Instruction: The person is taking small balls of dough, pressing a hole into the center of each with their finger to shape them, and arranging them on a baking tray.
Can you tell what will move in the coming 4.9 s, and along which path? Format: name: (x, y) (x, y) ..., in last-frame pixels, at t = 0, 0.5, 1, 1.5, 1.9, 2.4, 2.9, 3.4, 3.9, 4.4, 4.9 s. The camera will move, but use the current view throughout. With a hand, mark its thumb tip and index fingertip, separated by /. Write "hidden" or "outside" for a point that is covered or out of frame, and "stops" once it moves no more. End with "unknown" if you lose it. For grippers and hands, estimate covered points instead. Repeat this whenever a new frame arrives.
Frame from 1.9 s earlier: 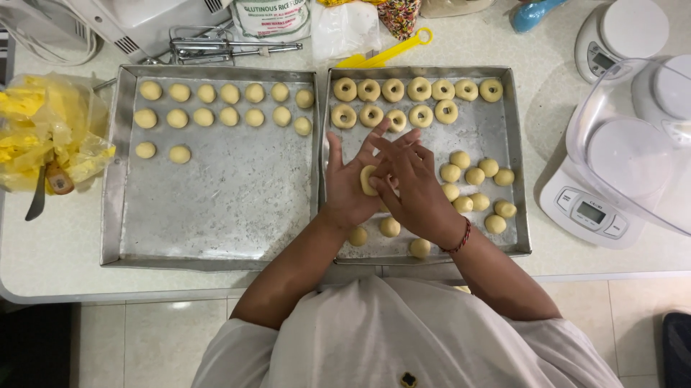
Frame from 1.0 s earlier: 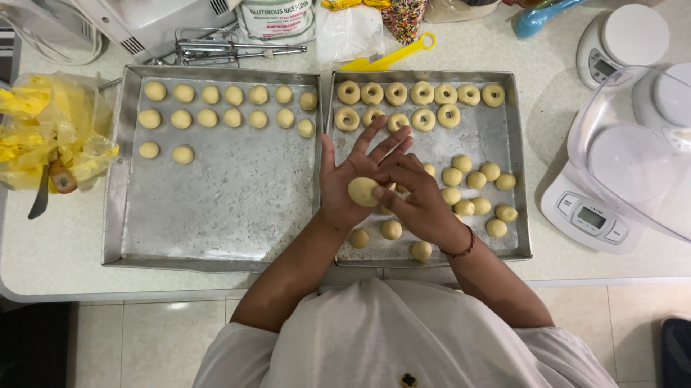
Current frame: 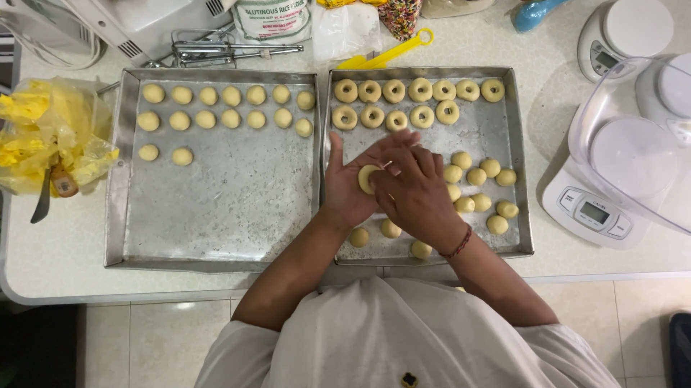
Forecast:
dough piece: (369, 179) (367, 182) (370, 185) (402, 152) (399, 149) (395, 155) (477, 116) (475, 114) (471, 113) stops
left hand: (326, 132)/(407, 127) (321, 129)/(403, 120) (324, 134)/(381, 119) (399, 160)/(396, 158) (392, 153)/(393, 154) (397, 162)/(383, 136) (388, 156)/(381, 133) (385, 156)/(381, 135) stops
right hand: (377, 182)/(379, 182) (379, 185)/(385, 176) (370, 191)/(373, 173) (402, 160)/(413, 128) (402, 158)/(413, 127) (395, 166)/(399, 136) (483, 116)/(479, 107) (491, 107)/(492, 104) (477, 127)/(480, 104) (474, 115)/(477, 112) (463, 118)/(471, 116)

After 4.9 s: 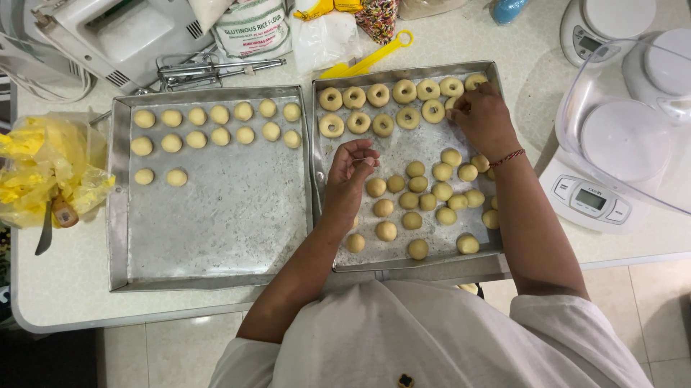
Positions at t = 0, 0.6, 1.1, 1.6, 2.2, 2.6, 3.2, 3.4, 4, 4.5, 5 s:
dough piece: (450, 157) (450, 157) (451, 157) (458, 146) (344, 182) (335, 178) (335, 182) (336, 181) stops
left hand: (371, 160)/(368, 143) (351, 155)/(338, 136) (353, 155)/(343, 137) (354, 154)/(348, 139) (306, 139)/(368, 125) (295, 143)/(358, 123) (289, 145)/(358, 120) (287, 147)/(355, 119) stops
right hand: (451, 113)/(459, 110) (437, 144)/(428, 138) (441, 158)/(456, 150) (447, 153)/(459, 149) (350, 188)/(346, 151) (343, 237)/(340, 167) (342, 237)/(340, 165) (344, 237)/(343, 162) (339, 244)/(333, 173) (347, 237)/(341, 166) (338, 245)/(326, 181)

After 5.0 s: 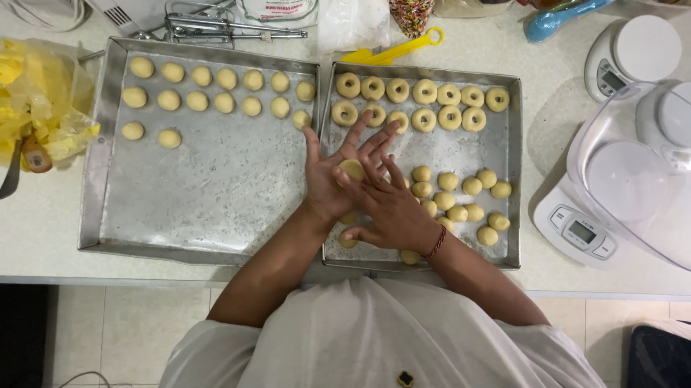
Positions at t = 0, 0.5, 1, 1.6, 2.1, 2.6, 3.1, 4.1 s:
dough piece: (350, 171) (346, 172) (347, 174) (352, 174) (348, 175) (350, 178) (361, 180) (356, 174)
left hand: (301, 129)/(371, 110) (296, 129)/(367, 107) (295, 129)/(364, 106) (295, 132)/(361, 106) (297, 130)/(362, 106) (292, 133)/(355, 111) (310, 129)/(380, 116) (315, 125)/(385, 120)
right hand: (338, 241)/(338, 174) (357, 207)/(354, 172) (349, 213)/(346, 178) (346, 209)/(355, 174) (344, 211)/(350, 180) (347, 207)/(349, 179) (364, 182)/(363, 180) (372, 169)/(365, 154)

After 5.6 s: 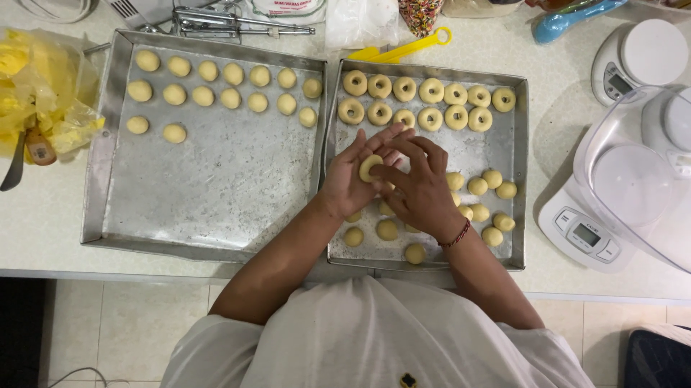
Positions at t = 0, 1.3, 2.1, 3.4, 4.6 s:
dough piece: (371, 168) (371, 176) (376, 173) (370, 172) (503, 123)
left hand: (361, 128)/(402, 122) (334, 125)/(407, 133) (340, 127)/(401, 134) (338, 125)/(397, 124) (333, 123)/(384, 124)
right hand: (374, 183)/(375, 171) (380, 186)/(374, 180) (382, 186)/(378, 173) (364, 188)/(370, 172) (501, 132)/(510, 127)

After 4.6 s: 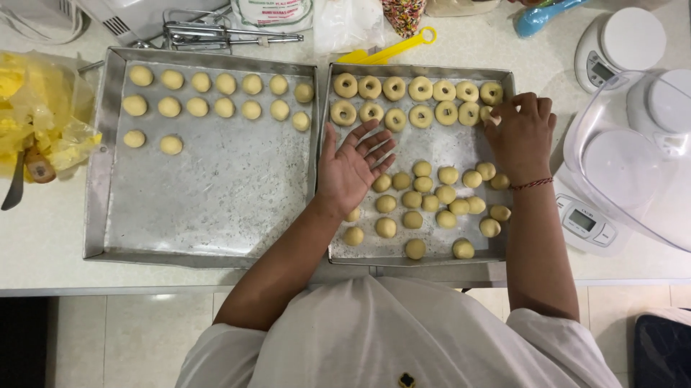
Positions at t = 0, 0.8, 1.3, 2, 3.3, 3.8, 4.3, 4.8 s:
dough piece: (422, 169) (422, 169) (423, 173) (367, 166) (350, 161) stops
left hand: (324, 125)/(374, 123) (310, 128)/(349, 116) (306, 135)/(322, 126) (347, 119)/(388, 122) (305, 118)/(375, 102) (302, 120)/(373, 98) (302, 117)/(369, 96) (301, 119)/(365, 96)
right hand: (490, 125)/(498, 119) (491, 136)/(493, 124) (417, 173)/(422, 168) (367, 174)/(364, 151) (355, 208)/(354, 143) (346, 219)/(350, 148) (346, 213)/(353, 143) (347, 206)/(352, 139)

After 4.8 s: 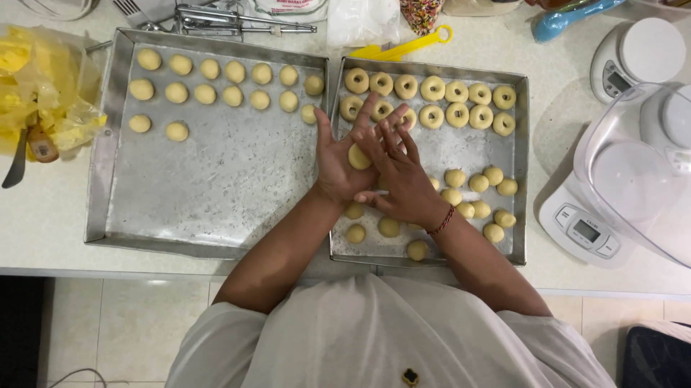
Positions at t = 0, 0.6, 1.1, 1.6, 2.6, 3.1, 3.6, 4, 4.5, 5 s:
dough piece: (360, 156) (357, 159) (359, 156) (365, 160) (397, 143) (394, 137) (388, 141) (391, 142) (395, 136) (370, 138)
left hand: (309, 111)/(375, 91) (309, 110)/(377, 92) (310, 110)/(382, 91) (321, 113)/(386, 102) (361, 123)/(375, 125) (400, 280)/(414, 273) (361, 234)/(373, 230) (383, 200)/(393, 195) (371, 93)/(372, 69) (324, 90)/(403, 80)
right hand: (351, 202)/(360, 135) (348, 210)/(353, 145) (364, 181)/(365, 159) (355, 180)/(360, 140) (395, 143)/(401, 129) (391, 135)/(399, 126) (387, 139)/(394, 130) (388, 141)/(396, 131) (401, 135)/(401, 128) (385, 146)/(392, 114)

